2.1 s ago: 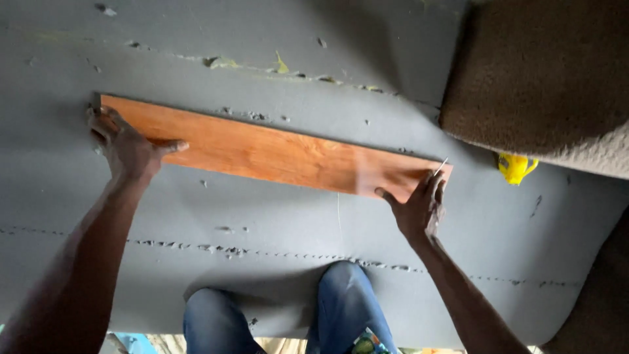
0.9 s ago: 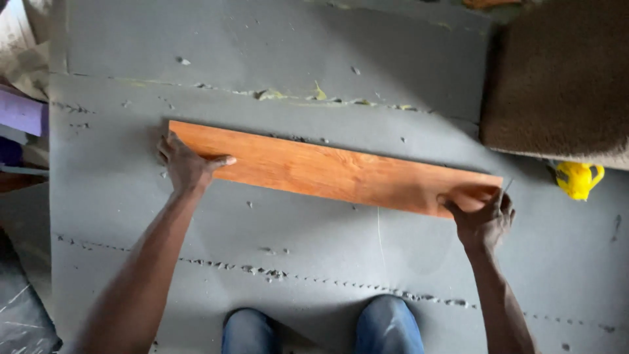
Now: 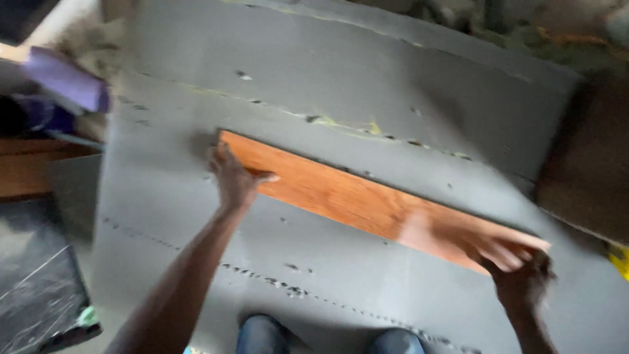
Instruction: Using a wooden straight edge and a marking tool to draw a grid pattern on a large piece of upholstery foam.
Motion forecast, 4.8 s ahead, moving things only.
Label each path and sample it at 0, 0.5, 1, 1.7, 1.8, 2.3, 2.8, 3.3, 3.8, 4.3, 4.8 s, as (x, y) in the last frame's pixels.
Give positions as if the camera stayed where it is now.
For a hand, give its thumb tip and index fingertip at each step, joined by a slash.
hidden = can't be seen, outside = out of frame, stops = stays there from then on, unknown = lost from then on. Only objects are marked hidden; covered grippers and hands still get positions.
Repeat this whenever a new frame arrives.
left hand: (277, 175)/(221, 142) (277, 180)/(225, 147) (275, 178)/(230, 145) (277, 180)/(218, 148) (275, 188)/(215, 155) (277, 185)/(216, 153) (275, 183)/(228, 152) (277, 180)/(225, 145) (277, 184)/(228, 147) (275, 184)/(225, 148) (276, 180)/(219, 147)
right hand: (480, 261)/(531, 254) (476, 259)/(542, 253) (475, 263)/(532, 254) (474, 259)/(522, 260) (473, 255)/(522, 262) (472, 257)/(526, 252) (473, 257)/(521, 252) (475, 258)/(532, 255) (475, 261)/(522, 264) (474, 257)/(521, 251) (472, 257)/(524, 262)

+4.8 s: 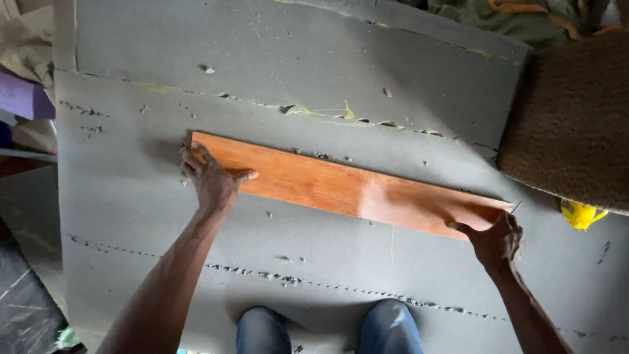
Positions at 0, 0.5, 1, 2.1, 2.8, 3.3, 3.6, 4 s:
orange-brown wooden straight edge: (339, 189) (343, 188) (341, 191) (340, 188) (290, 195) (281, 195) (292, 197) (313, 192)
thin metal marking tool: (514, 209) hidden hidden (509, 211) (331, 168) (190, 135) hidden hidden
left hand: (257, 173)/(191, 144) (258, 176)/(210, 149) (256, 178)/(211, 153) (261, 181)/(191, 151) (253, 180)/(186, 152) stops
right hand: (451, 223)/(496, 222) (458, 223)/(495, 210) (455, 226)/(480, 217) (450, 223)/(492, 211) (209, 150)/(222, 151) (197, 136)/(192, 132) (243, 140)/(238, 137) (380, 178)/(359, 171)

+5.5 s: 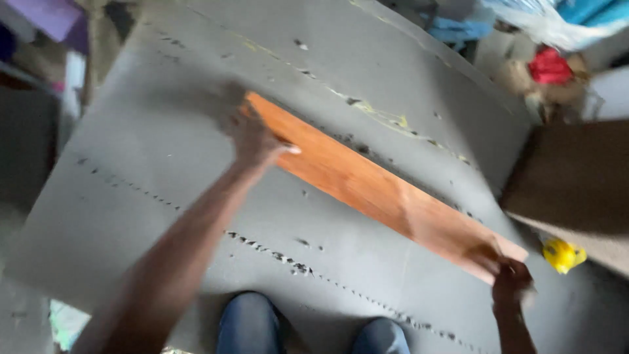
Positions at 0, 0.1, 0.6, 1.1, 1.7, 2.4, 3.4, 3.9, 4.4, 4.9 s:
orange-brown wooden straight edge: (378, 194) (358, 194) (276, 134) (256, 126) (271, 129) (275, 126) (259, 117) (270, 123) (273, 118) (274, 124)
thin metal marking tool: (497, 248) (475, 251) (399, 188) (372, 168) (308, 157) (309, 156) (337, 164) (399, 181) (393, 190) (341, 154)
left hand: (299, 152)/(245, 102) (274, 142)/(215, 99) (186, 90)/(131, 51) (178, 85)/(119, 38) (185, 86)/(120, 49) (188, 83)/(113, 35) (187, 92)/(137, 52) (193, 88)/(181, 73) (205, 81)/(199, 65) (199, 90)/(121, 38)
right hand: (503, 263)/(501, 259) (490, 269)/(483, 262) (411, 204)/(407, 199) (380, 171)/(378, 173) (318, 159)/(318, 159) (321, 157)/(320, 157) (351, 173)/(349, 168) (408, 195)/(402, 195) (401, 201)/(399, 200) (357, 158)/(354, 162)

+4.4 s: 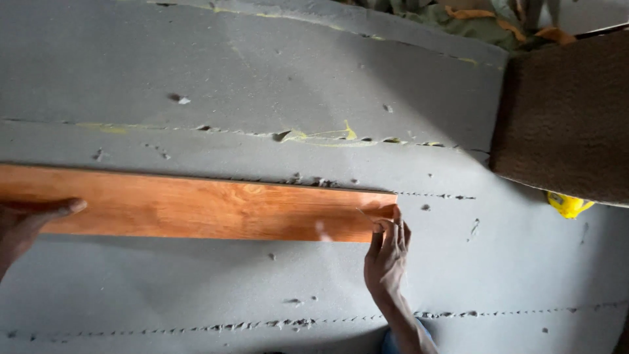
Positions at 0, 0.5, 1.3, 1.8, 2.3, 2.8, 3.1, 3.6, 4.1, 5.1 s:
orange-brown wooden straight edge: (189, 206) (196, 208) (191, 210) (187, 210) (211, 210) (209, 212) (195, 210) (153, 218) (168, 224) (192, 210)
thin metal marking tool: (367, 215) (290, 208) (283, 213) (285, 215) (311, 192) (313, 191) (304, 190) outside outside hidden
left hand: (84, 199)/(68, 177) (88, 205)/outside (145, 214)/(17, 196) (138, 216)/(15, 195) (139, 213)/(29, 191) (142, 216)/(19, 197) (143, 214)/(19, 191) (133, 218)/(6, 201) (142, 218)/(9, 202) (131, 218)/(4, 201)
right hand: (379, 228)/(378, 224) (310, 207)/(309, 211) (299, 215)/(305, 209) (304, 216)/(303, 216) (328, 198)/(324, 194) (330, 197)/(325, 195) (321, 197)/(319, 199) (21, 165)/(14, 161) (18, 139)/outside (397, 204)/(379, 195)

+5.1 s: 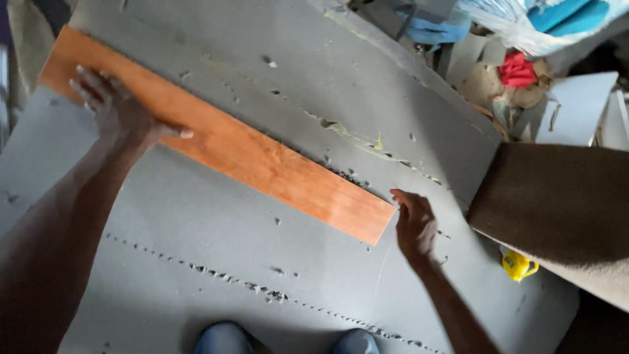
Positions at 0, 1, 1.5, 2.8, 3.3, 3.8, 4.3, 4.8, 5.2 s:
orange-brown wooden straight edge: (236, 149) (259, 164) (308, 301) (407, 326) (395, 308) (402, 318) (401, 318) (413, 337) (413, 341)
right hand: (404, 205)/(393, 191) (352, 219)/(402, 212) outside outside outside outside outside outside outside

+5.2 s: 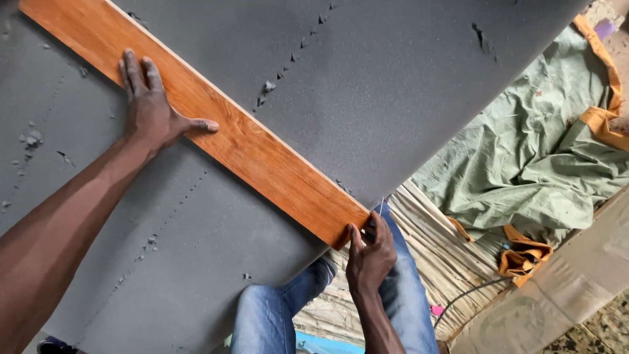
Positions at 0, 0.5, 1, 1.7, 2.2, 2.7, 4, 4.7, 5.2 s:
orange-brown wooden straight edge: (208, 122) (203, 121) (200, 115) (182, 101) (168, 97) (167, 96) (183, 101) (207, 109) (192, 112)
thin metal marking tool: (380, 207) (377, 203) (379, 202) (210, 93) outside hidden hidden hidden hidden
left hand: (217, 129)/(143, 60) (213, 127)/(137, 56) (221, 127)/(147, 44) (218, 127)/(139, 51) (221, 131)/(133, 53) (217, 130)/(132, 50) (217, 119)/(138, 48) (212, 127)/(135, 48) outside
right hand: (351, 226)/(374, 213) (351, 224)/(372, 210) (352, 221)/(372, 208) (365, 195)/(354, 179) outside unknown

